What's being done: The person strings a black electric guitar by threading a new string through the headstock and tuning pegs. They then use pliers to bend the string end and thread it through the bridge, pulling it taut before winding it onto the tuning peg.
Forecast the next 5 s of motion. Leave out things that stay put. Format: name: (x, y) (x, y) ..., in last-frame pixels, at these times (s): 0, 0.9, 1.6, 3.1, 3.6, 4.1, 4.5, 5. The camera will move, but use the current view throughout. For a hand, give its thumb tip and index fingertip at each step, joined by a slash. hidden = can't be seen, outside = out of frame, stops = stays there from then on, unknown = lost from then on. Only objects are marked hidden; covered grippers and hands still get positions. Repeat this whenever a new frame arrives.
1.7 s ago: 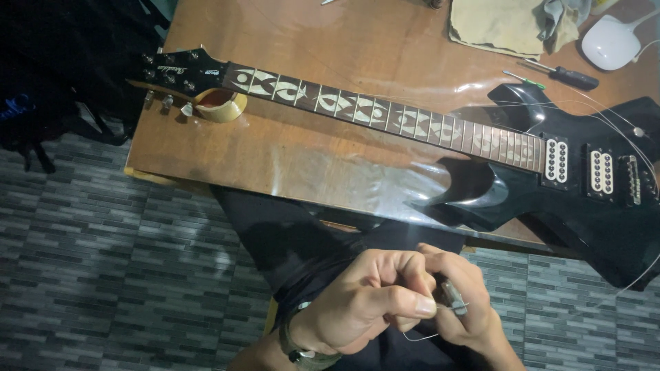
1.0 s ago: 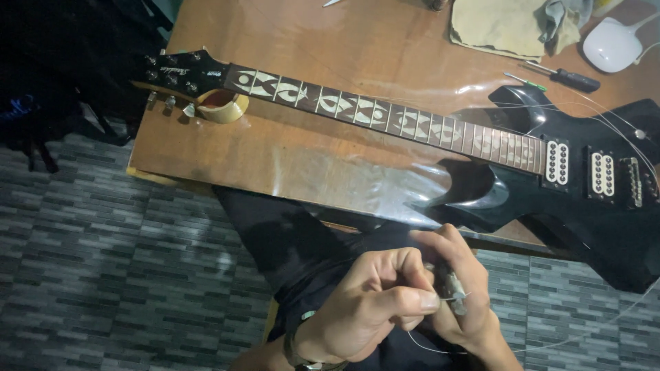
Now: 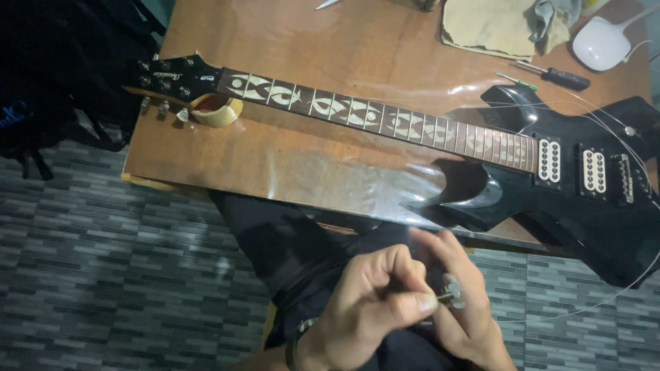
metal pliers: (450, 290) (454, 292) (455, 277) (458, 282) (450, 280) (446, 291) (445, 293) (441, 289)
silver guitar string: (572, 313) (597, 269) (641, 281) (572, 243) (569, 249) (606, 259) (612, 262) (578, 311)
left hand: (428, 300)/(411, 302) (441, 310)/(436, 305) (434, 287)/(418, 295) (428, 280)/(428, 276) (427, 278)/(426, 281) (431, 287)/(423, 293) (430, 284)/(419, 289) (430, 299)/(413, 303)
right hand: (425, 284)/(419, 235) (429, 290)/(415, 242) (442, 267)/(430, 213) (433, 282)/(412, 258) (433, 282)/(415, 279) (427, 311)/(414, 316) (422, 293)/(388, 285) (417, 276)/(415, 260)

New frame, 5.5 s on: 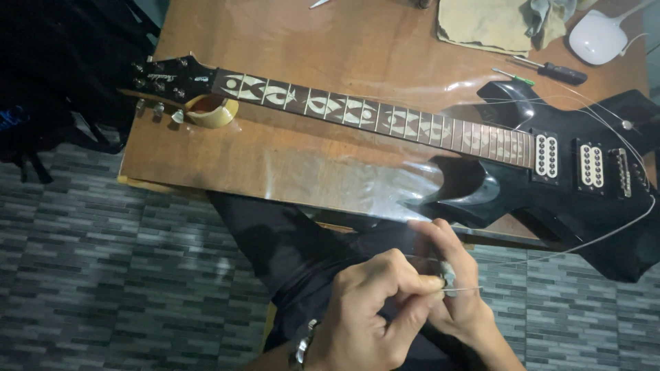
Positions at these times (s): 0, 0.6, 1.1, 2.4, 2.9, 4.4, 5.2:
metal pliers: (445, 276) (440, 278) (462, 275) (457, 278) (453, 283) (463, 286) (448, 297)
silver guitar string: (562, 253) (566, 249) (581, 257) (587, 263) (584, 262) (611, 277) (551, 218)
left hand: (431, 296)/(431, 294) (421, 285)/(423, 277) (423, 293)/(430, 292) (443, 292)/(441, 289) (439, 298)/(437, 294) (442, 308)/(439, 308) (432, 289)/(426, 296)
right hand: (426, 285)/(413, 226) (424, 267)/(428, 232) (439, 277)/(419, 240) (435, 273)/(419, 240) (433, 294)/(422, 246) (440, 296)/(423, 247) (419, 305)/(420, 310)

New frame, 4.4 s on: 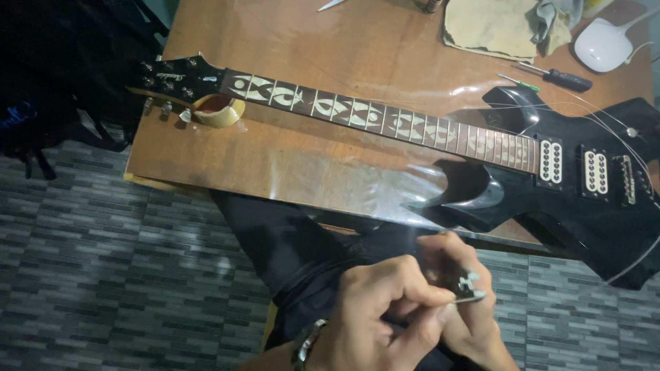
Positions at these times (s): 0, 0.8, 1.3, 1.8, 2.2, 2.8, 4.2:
metal pliers: (465, 285) (451, 297) (451, 292) (457, 293) (454, 290) (455, 287) (396, 260)
silver guitar string: (617, 277) (555, 219) (557, 251) (584, 304) (601, 261) (593, 271) (647, 257)
left hand: (446, 307)/(443, 307) (436, 288)/(430, 295) (422, 281)/(426, 281) (425, 303)/(412, 305) (427, 306)/(414, 305) (432, 298)/(415, 303) (353, 224)/(347, 239)
right hand: (443, 295)/(425, 246) (422, 304)/(422, 309) (423, 292)/(400, 266) (429, 285)/(413, 251) (430, 278)/(417, 258) (443, 261)/(434, 245) (404, 277)/(394, 227)

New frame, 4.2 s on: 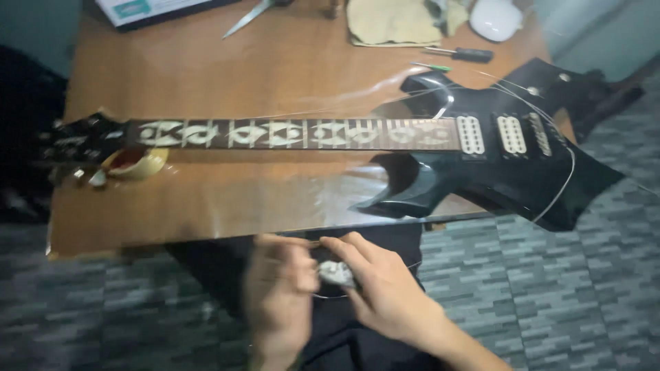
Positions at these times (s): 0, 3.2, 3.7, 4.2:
metal pliers: (335, 273) (254, 75) (283, 76) (283, 76)
silver guitar string: (542, 214) hidden (404, 168) (393, 102)
right hand: (351, 286)/(329, 240) (269, 85)/(259, 72) (579, 146)/(585, 127) (569, 148)/(567, 148)

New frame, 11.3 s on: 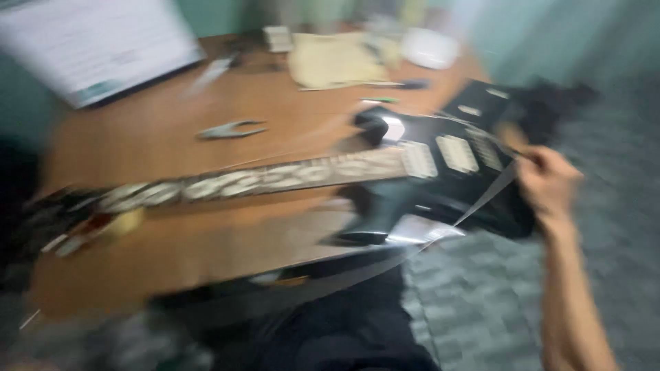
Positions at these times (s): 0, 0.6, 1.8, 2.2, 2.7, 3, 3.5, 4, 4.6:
silver guitar string: (438, 237) (325, 246) (367, 217) (367, 217) (367, 217) (367, 217) (382, 208) (437, 259) (482, 225)
left hand: outside (183, 292)/(173, 277) (206, 186)/(218, 191) (207, 187)/(218, 190) (304, 260)/(297, 231) (323, 307)/(304, 260) (312, 280)/(313, 275) (307, 333)/(299, 296) (345, 176)/(348, 175)
right hand: (525, 158)/(524, 151) (528, 157)/(532, 156) (570, 170)/(572, 187) (566, 171)/(563, 189) unknown

